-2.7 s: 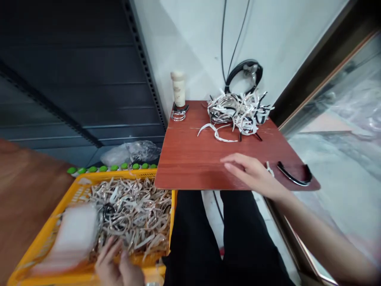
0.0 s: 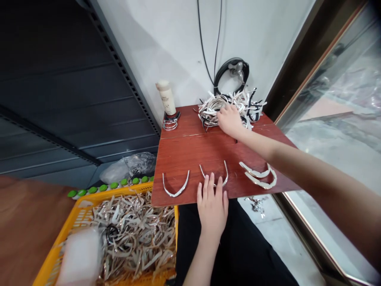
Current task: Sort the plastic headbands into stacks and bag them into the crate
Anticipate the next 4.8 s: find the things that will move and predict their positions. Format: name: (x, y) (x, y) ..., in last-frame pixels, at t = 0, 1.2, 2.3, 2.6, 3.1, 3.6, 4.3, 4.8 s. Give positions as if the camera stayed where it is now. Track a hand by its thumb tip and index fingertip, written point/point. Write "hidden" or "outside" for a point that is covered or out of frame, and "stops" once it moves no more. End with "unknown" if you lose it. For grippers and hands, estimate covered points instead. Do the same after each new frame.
white plastic headband: hidden (205, 135) (214, 183) (217, 184) (217, 184) (217, 184) hidden hidden
white plastic headband: hidden hidden hidden hidden (250, 128) (260, 125) (217, 182) (217, 182)
right hand: (219, 117)/(218, 118) (212, 134)/(213, 128) (218, 180)/(218, 184) (226, 161)/(225, 165) (248, 133)/(246, 133) (257, 130)/(260, 128) (221, 177)/(222, 181) (237, 127)/(239, 130)

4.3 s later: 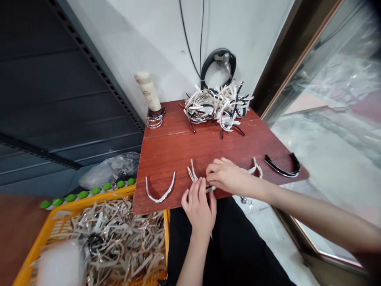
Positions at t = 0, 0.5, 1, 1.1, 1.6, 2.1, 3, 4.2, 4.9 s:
white plastic headband: hidden (225, 121) (226, 126) (226, 128) (201, 169) (206, 180) (206, 180) hidden hidden
left hand: (209, 190)/(206, 179) (209, 190)/(210, 180) (210, 190)/(210, 180) (210, 190)/(211, 180) (210, 191)/(211, 180) (209, 193)/(204, 180) (211, 192)/(211, 185) (213, 192)/(211, 183) (215, 186)/(213, 177)
right hand: (208, 178)/(210, 182) (224, 123)/(227, 126) unknown

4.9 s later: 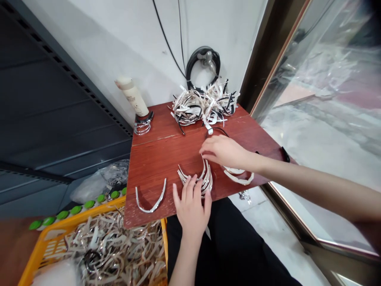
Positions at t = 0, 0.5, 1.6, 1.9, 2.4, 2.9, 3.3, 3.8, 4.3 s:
black plastic headband: (217, 129) (216, 127) (261, 150) (267, 159) (267, 159) (267, 159) (267, 159) hidden hidden
black plastic headband: hidden hidden hidden hidden (223, 105) (264, 114) (263, 146) (267, 155) hidden
right hand: (205, 151)/(203, 150) (218, 124)/(216, 126) (268, 153)/(265, 149) (240, 124)/(240, 125) (222, 107)/(223, 110) (255, 114)/(258, 121) (275, 150)/(271, 147) (276, 158)/(277, 159) unknown

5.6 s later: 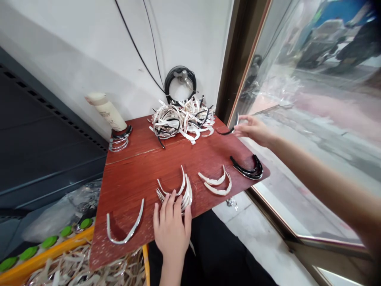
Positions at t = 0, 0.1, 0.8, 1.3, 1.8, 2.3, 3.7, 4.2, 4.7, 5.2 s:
black plastic headband: (231, 130) (235, 145) (245, 167) (246, 168) (246, 168) hidden hidden hidden hidden hidden
black plastic headband: hidden hidden hidden (205, 114) (201, 105) (243, 162) (245, 168) hidden hidden hidden
black plastic headband: hidden hidden hidden hidden hidden hidden (219, 138) (233, 151) (245, 166) hidden
right hand: (235, 128)/(235, 120) (241, 137)/(239, 128) (247, 164)/(244, 166) (199, 116)/(206, 119) (196, 94)/(201, 102) (246, 161)/(242, 162) (232, 134)/(228, 136) (235, 151)/(233, 152) unknown

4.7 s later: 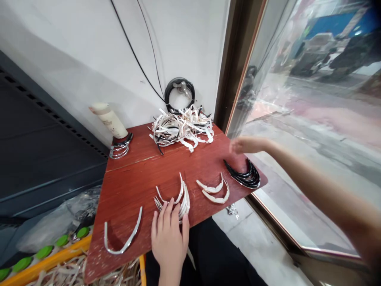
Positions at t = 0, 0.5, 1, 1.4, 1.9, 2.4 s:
black plastic headband: hidden (195, 119) (211, 117) (231, 164) (242, 173) (242, 173)

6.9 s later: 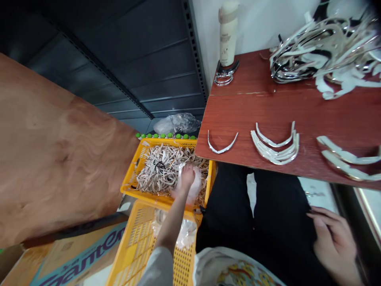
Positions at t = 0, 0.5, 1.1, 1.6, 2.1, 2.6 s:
clear zip bag: hidden (194, 173) (278, 206) (308, 197) (309, 200) (305, 200)
left hand: (198, 174)/(195, 168) (190, 169)/(189, 170) (242, 180)/(234, 178) (337, 212)/(330, 209) (340, 216)/(328, 214) (334, 217)/(324, 219)
right hand: (315, 221)/(309, 219) (315, 223)/(308, 218) (320, 213)/(304, 216) (348, 225)/(337, 213) (349, 222)/(344, 218) (343, 222)/(341, 218)

